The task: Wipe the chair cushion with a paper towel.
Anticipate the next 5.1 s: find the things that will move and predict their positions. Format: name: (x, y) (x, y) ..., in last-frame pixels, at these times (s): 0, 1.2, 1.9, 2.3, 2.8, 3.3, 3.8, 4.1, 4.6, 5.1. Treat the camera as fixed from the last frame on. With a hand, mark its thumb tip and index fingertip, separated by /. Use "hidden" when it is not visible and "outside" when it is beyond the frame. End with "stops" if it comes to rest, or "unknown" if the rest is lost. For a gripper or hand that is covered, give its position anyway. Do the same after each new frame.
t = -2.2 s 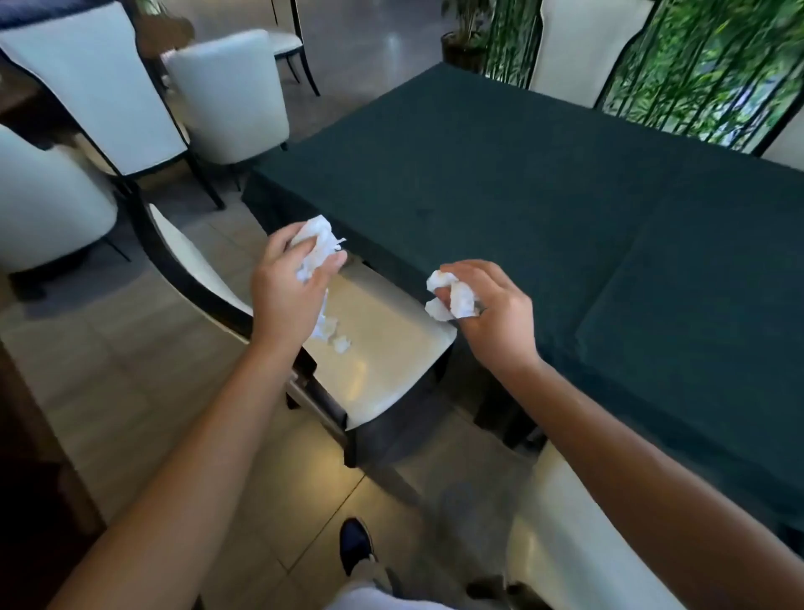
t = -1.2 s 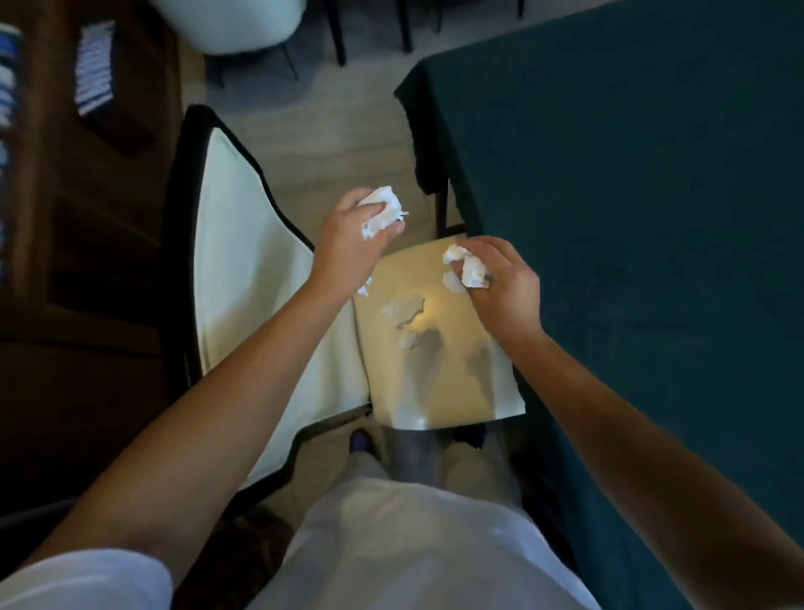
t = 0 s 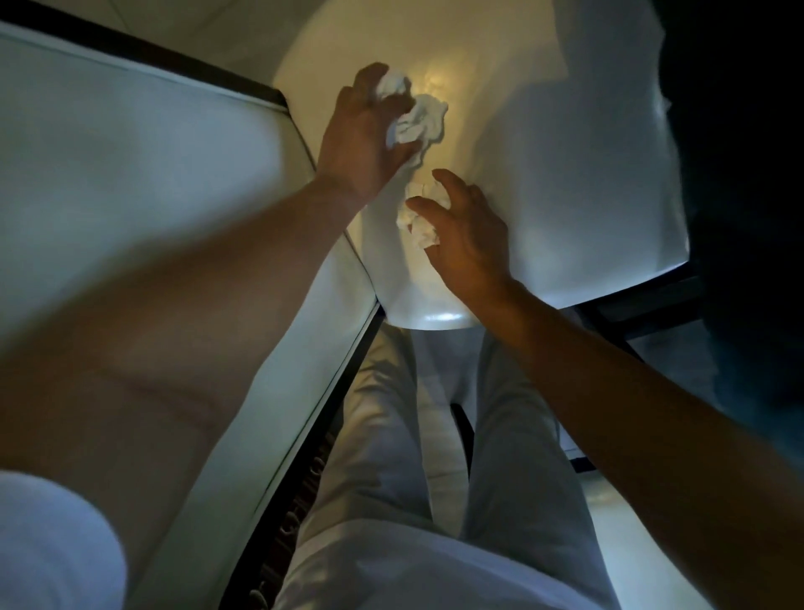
large crumpled white paper towel: (394, 101) (392, 114) outside hidden hidden hidden hidden hidden hidden hidden
small crumpled white paper towel: (422, 216) (447, 219) outside hidden hidden hidden hidden hidden hidden hidden
white tissue scrap: (425, 122) (412, 133) outside hidden hidden hidden hidden hidden hidden hidden
left hand: (416, 140)/(407, 105) (381, 135)/(382, 105) outside unknown
right hand: (430, 242)/(418, 201) (457, 242)/(446, 198) unknown

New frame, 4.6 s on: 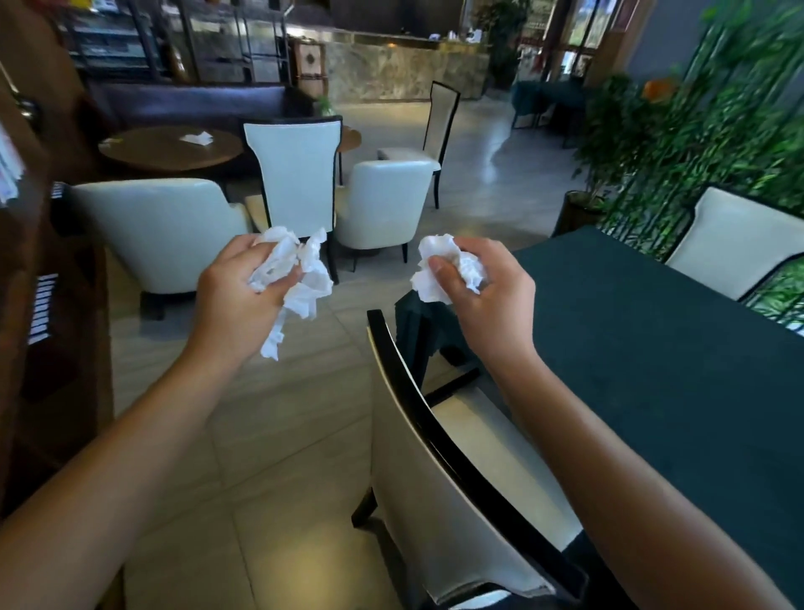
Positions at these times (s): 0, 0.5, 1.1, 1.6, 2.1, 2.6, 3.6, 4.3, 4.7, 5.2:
large crumpled white paper towel: (289, 269) (297, 239) (320, 188) (359, 159) (408, 137) (428, 126) (488, 191) (500, 234) (505, 262) (493, 290)
small crumpled white paper towel: (445, 268) (410, 234) (399, 203) (413, 173) (453, 145) (460, 140) (499, 211) (485, 258) (475, 276) (465, 298)
left hand: (294, 269)/(292, 254) (293, 231)/(298, 219) (320, 180)/(324, 175) (361, 156)/(364, 156) (409, 136)/(413, 134) (433, 132)/(437, 129) (489, 194)/(491, 196) (502, 234)/(499, 236) (508, 260)/(507, 263) (496, 290)/(496, 293)
right hand: (441, 260)/(451, 246) (400, 222)/(411, 213) (390, 187)/(397, 187) (408, 158)/(414, 160) (451, 135)/(455, 135) (463, 137)/(469, 138) (502, 210)/(506, 216) (481, 257)/(489, 258) (475, 271)/(479, 276) (468, 294)/(468, 302)

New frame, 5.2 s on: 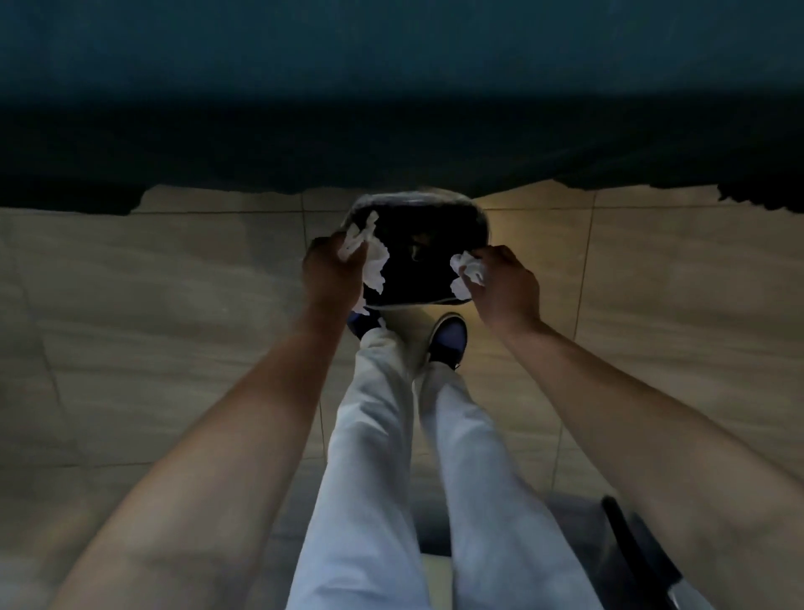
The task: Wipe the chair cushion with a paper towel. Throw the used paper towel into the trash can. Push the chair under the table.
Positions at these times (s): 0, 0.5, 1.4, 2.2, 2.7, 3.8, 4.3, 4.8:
large crumpled white paper towel: (364, 254) (386, 249) (400, 253) (446, 342) (446, 342) hidden hidden hidden
small crumpled white paper towel: (466, 273) (424, 259) (422, 262) (474, 338) (474, 338) hidden hidden hidden
left hand: (360, 243)/(351, 243) (385, 244)/(378, 237) (403, 260)/(392, 242) (645, 579)/(605, 393) unknown
right hand: (466, 273)/(474, 254) (422, 260)/(429, 239) (420, 277)/(431, 238) outside unknown

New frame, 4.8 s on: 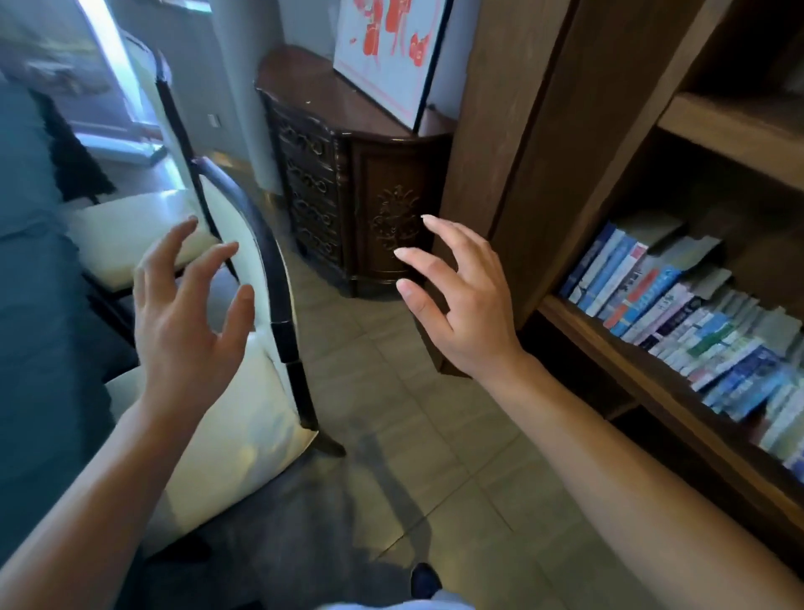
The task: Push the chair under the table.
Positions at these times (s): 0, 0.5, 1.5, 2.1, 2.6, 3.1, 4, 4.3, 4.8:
cream chair with black frame: (245, 377) (245, 377) (245, 377) (245, 377) (245, 377) (245, 326) (200, 318) (193, 320) (178, 325)
left hand: (243, 283)/(229, 251) (221, 256)/(198, 235) (235, 240)/(198, 248) (277, 233)/(251, 258) (264, 236)/(252, 266) (260, 249)/(245, 278) (194, 250)/(183, 282) (186, 263)/(173, 291) (155, 274)/(140, 306)
right hand: (406, 273)/(407, 248) (324, 209)/(315, 186) (246, 197)/(203, 186) (252, 199)/(215, 205) (247, 198)/(219, 208) (241, 207)/(210, 208) (178, 218)/(154, 213) (170, 223)/(146, 219) (143, 233)/(119, 227)

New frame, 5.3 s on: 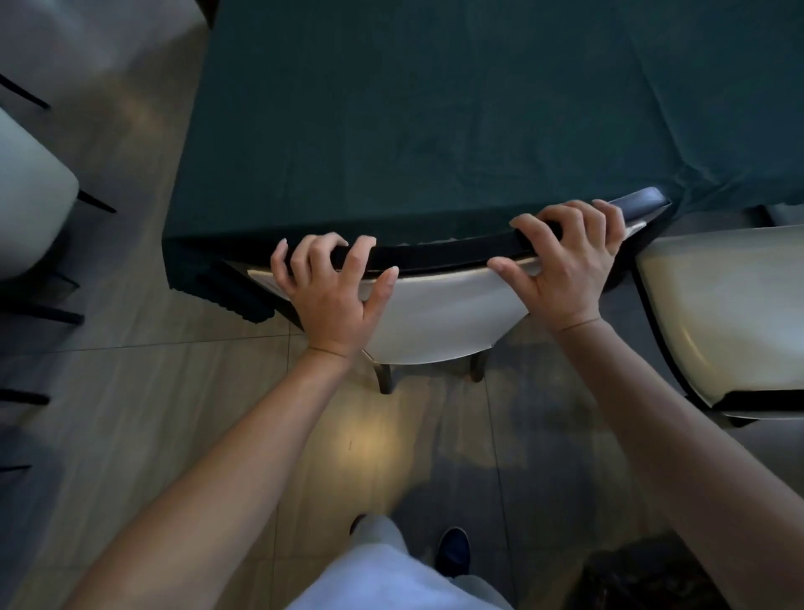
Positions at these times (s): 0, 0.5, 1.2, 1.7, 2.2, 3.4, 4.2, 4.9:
cream chair with black frame: (437, 287) (428, 275) (430, 226) (421, 208) (411, 207) outside stops
left hand: (383, 257)/(360, 239) (360, 244)/(345, 216) (377, 177)/(361, 155) (361, 151)/(346, 130) (352, 150)/(336, 132) (371, 153)/(350, 135) outside outside
right hand: (495, 245)/(527, 218) (475, 234)/(508, 212) (483, 161)/(513, 145) (468, 136)/(495, 122) (457, 139)/(476, 114) (472, 140)/(485, 114) outside outside

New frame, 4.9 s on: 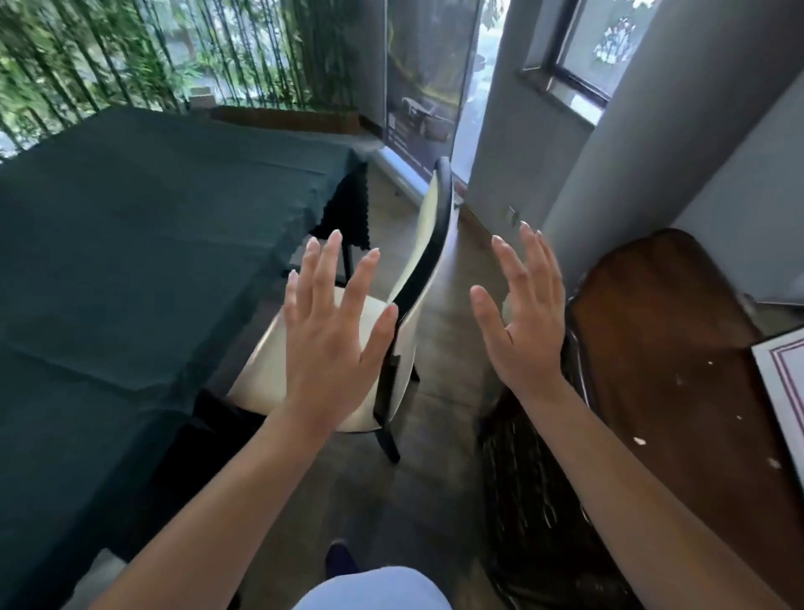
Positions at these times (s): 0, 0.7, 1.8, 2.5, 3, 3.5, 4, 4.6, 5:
cream chair with black frame: (377, 333) (377, 333) (377, 333) (356, 358) (349, 346) (333, 344) (319, 343) (303, 318) (301, 315)
left hand: (385, 303)/(369, 254) (409, 198)/(393, 172) (427, 253)/(397, 252) (401, 263)/(376, 262) (388, 245)/(371, 242) (360, 246)/(341, 244) (336, 244)/(319, 241) (315, 215)/(297, 214) (310, 216)/(296, 211)
right hand: (479, 278)/(500, 238) (466, 185)/(475, 152) (444, 209)/(418, 197) (421, 228)/(405, 208) (405, 207)/(390, 195) (380, 210)/(370, 195) (360, 209)/(351, 194) (335, 185)/(324, 165) (330, 182)/(319, 163)

